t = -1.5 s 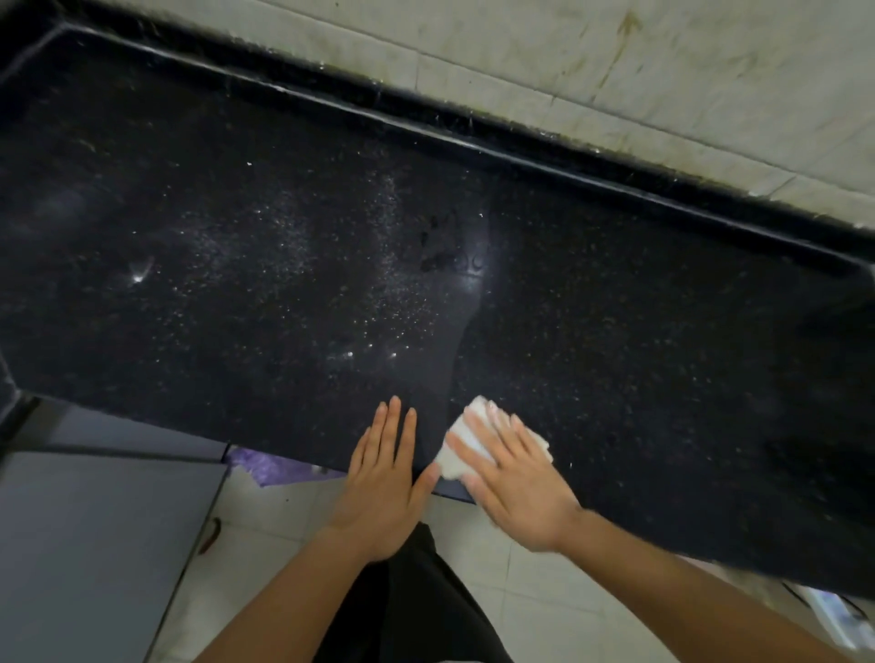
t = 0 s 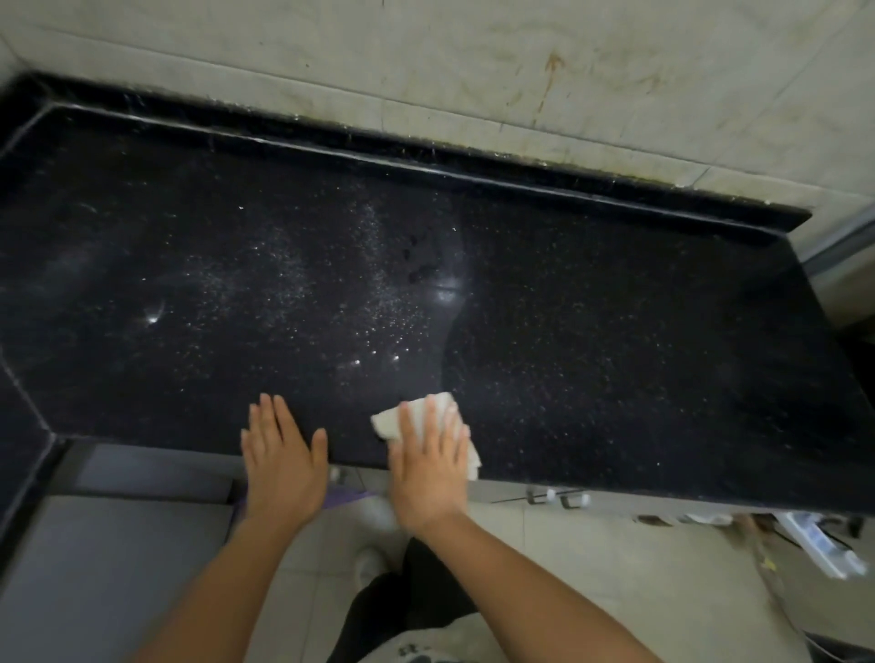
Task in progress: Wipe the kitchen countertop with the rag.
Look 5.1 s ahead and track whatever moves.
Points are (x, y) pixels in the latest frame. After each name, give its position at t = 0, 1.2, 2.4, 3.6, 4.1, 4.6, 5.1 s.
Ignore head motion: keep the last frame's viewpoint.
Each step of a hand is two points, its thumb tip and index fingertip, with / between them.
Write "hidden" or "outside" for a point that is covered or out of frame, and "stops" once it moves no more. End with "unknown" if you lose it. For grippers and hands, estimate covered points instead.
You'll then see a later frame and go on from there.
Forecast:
white folded rag: (427, 432) (402, 364) (368, 318) (469, 233) (407, 269) (463, 210) (419, 253)
left hand: (318, 428)/(272, 397) (297, 407)/(239, 392) (297, 406)/(241, 385) (388, 305)/(346, 287) (388, 306)/(347, 290) (379, 298)/(338, 277) (317, 263)/(284, 231)
right hand: (400, 438)/(411, 398) (394, 376)/(374, 359) (354, 337)/(341, 310) (456, 239)/(451, 225) (397, 284)/(387, 265) (440, 207)/(450, 192) (413, 260)/(406, 246)

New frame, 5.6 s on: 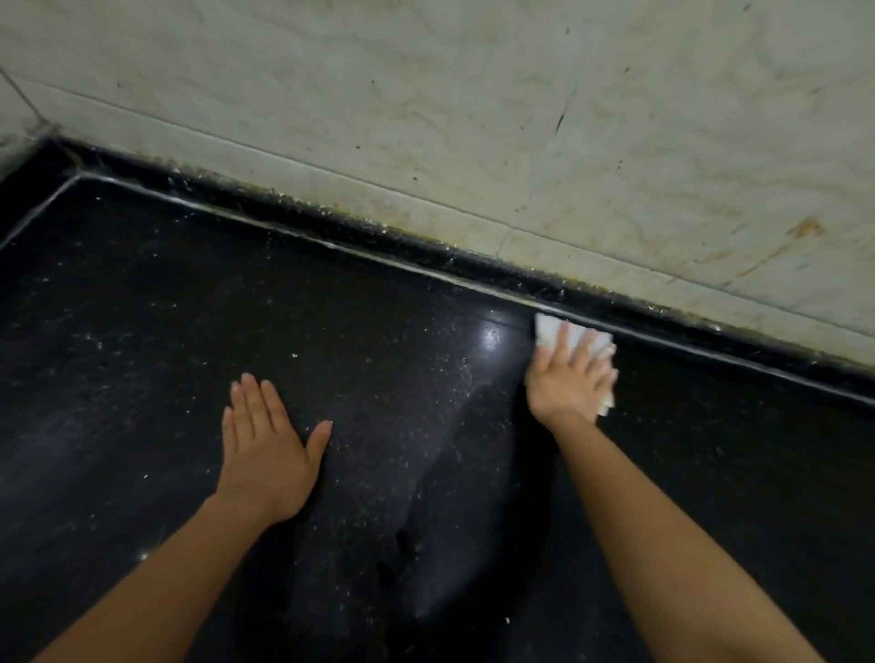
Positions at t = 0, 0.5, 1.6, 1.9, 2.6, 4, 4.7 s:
white folded rag: (573, 358) (538, 379) (591, 365) (547, 357) (427, 328) (473, 548) outside
left hand: (324, 417)/(258, 380) (325, 418)/(261, 380) (323, 411)/(258, 377) (323, 411)/(258, 377) (323, 412)/(257, 375) (328, 454)/(280, 409) outside
right hand: (544, 347)/(569, 323) (520, 384)/(522, 348) (571, 366)/(575, 342) (518, 349)/(548, 326) (413, 336)/(406, 303) (445, 563)/(453, 500) outside

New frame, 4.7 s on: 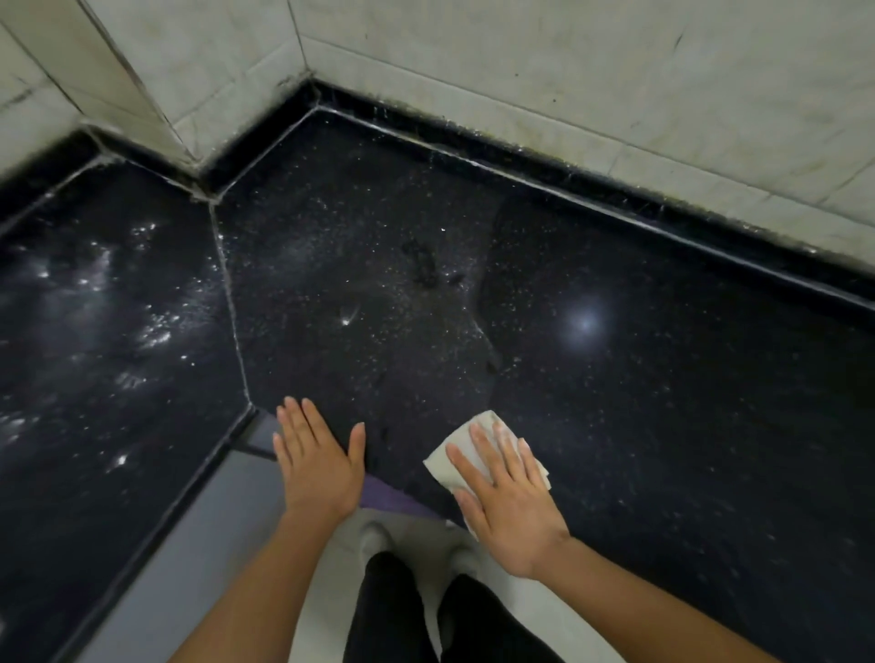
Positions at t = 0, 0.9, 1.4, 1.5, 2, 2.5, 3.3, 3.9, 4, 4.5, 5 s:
white folded rag: (484, 465) (463, 482) (400, 444) (363, 414) (484, 461) (463, 448) (426, 426) (419, 368) (380, 411) (374, 297) (326, 371)
left hand: (357, 422)/(299, 399) (356, 422)/(295, 399) (330, 424)/(303, 392) (307, 408)/(284, 377) (310, 402)/(262, 368) (311, 401)/(264, 367) (308, 398)/(263, 365) (294, 397)/(258, 363) (290, 395)/(259, 362) (290, 402)/(274, 384) (241, 389)/(262, 357)
right hand: (464, 484)/(458, 445) (452, 499)/(448, 455) (372, 453)/(387, 411) (332, 427)/(345, 384) (478, 489)/(486, 440) (421, 441)/(452, 401) (395, 430)/(405, 396) (392, 370)/(406, 339) (352, 431)/(357, 399) (351, 307)/(353, 277) (303, 393)/(292, 365)

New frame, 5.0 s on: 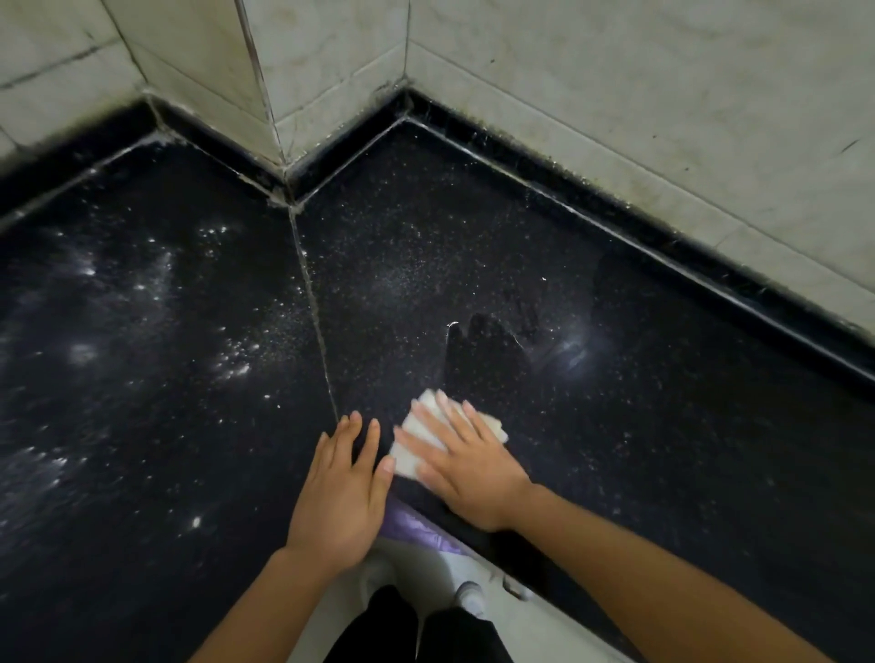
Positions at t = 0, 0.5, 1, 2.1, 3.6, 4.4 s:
white folded rag: (443, 435) (497, 448) (631, 323) (521, 367) (500, 329) (497, 284)
left hand: (383, 467)/(366, 409) (414, 430)/(368, 405) (472, 394)/(425, 363) (466, 392)/(418, 367) (471, 390)/(422, 384) (396, 228)/(353, 201)
right hand: (420, 460)/(400, 421) (480, 474)/(462, 431) (605, 312)/(621, 290) (511, 395)/(487, 373) (491, 344)/(467, 318) (479, 296)/(472, 271)

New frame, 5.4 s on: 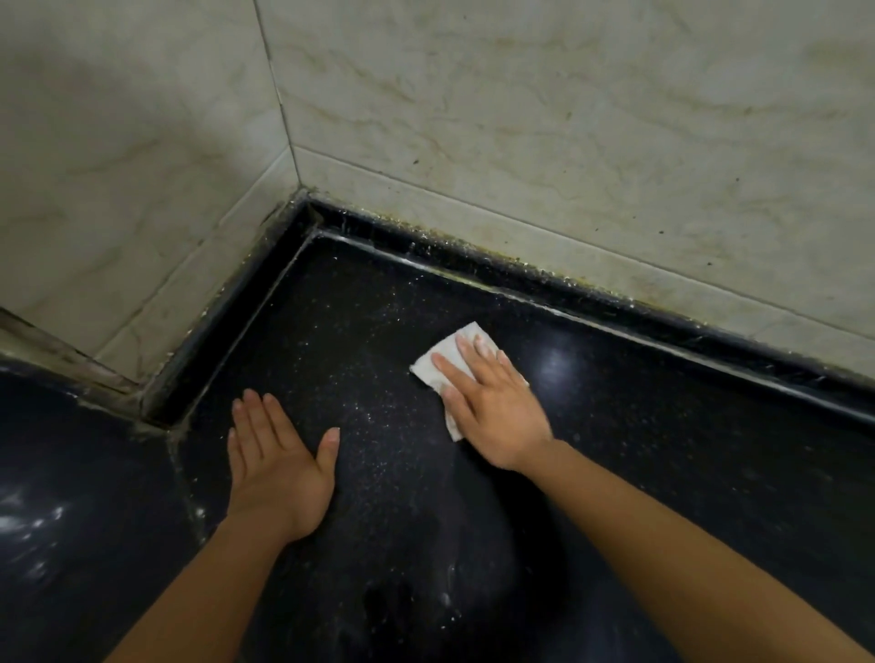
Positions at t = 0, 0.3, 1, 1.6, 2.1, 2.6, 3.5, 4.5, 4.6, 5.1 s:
white folded rag: (465, 373) (566, 353) (439, 364) (331, 350) (333, 280) (331, 277) (289, 331) (306, 474) (342, 414) (238, 480)
left hand: (334, 424)/(265, 393) (334, 424)/(265, 392) (330, 421)/(261, 390) (326, 419)/(253, 389) (324, 417)/(250, 390) (312, 422)/(246, 390) (325, 421)/(250, 392) (159, 515)/(81, 485) stops
right hand: (446, 386)/(437, 349) (543, 351)/(565, 323) (430, 374)/(421, 339) (320, 367)/(302, 335) (311, 289)/(311, 258) (321, 283)/(314, 258) (278, 350)/(260, 316) (308, 507)/(278, 462) (338, 441)/(321, 390) (232, 517)/(200, 473)

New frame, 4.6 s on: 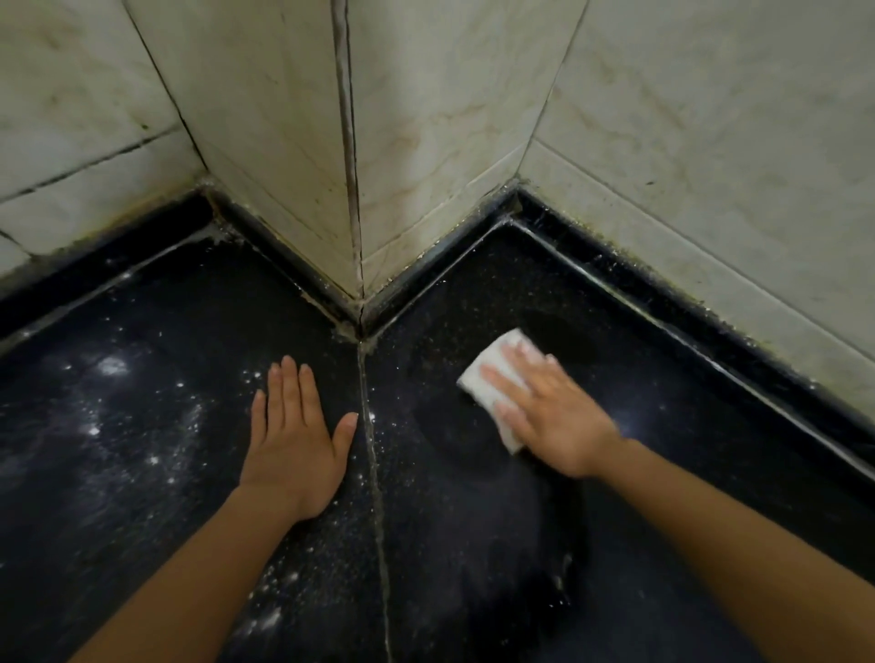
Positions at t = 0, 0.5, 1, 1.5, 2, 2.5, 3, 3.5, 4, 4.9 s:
white folded rag: (507, 383) (416, 403) (484, 296) (433, 348) (419, 389) (625, 423) (531, 526) (497, 534) (433, 438) (435, 536)
right hand: (502, 404)/(490, 356) (406, 430)/(386, 385) (454, 294)/(474, 266) (427, 366)/(415, 322) (389, 418)/(388, 365) (590, 425)/(611, 389) (518, 557)/(508, 490) (471, 565)/(469, 498) (410, 454)/(410, 401) (428, 574)/(401, 517)

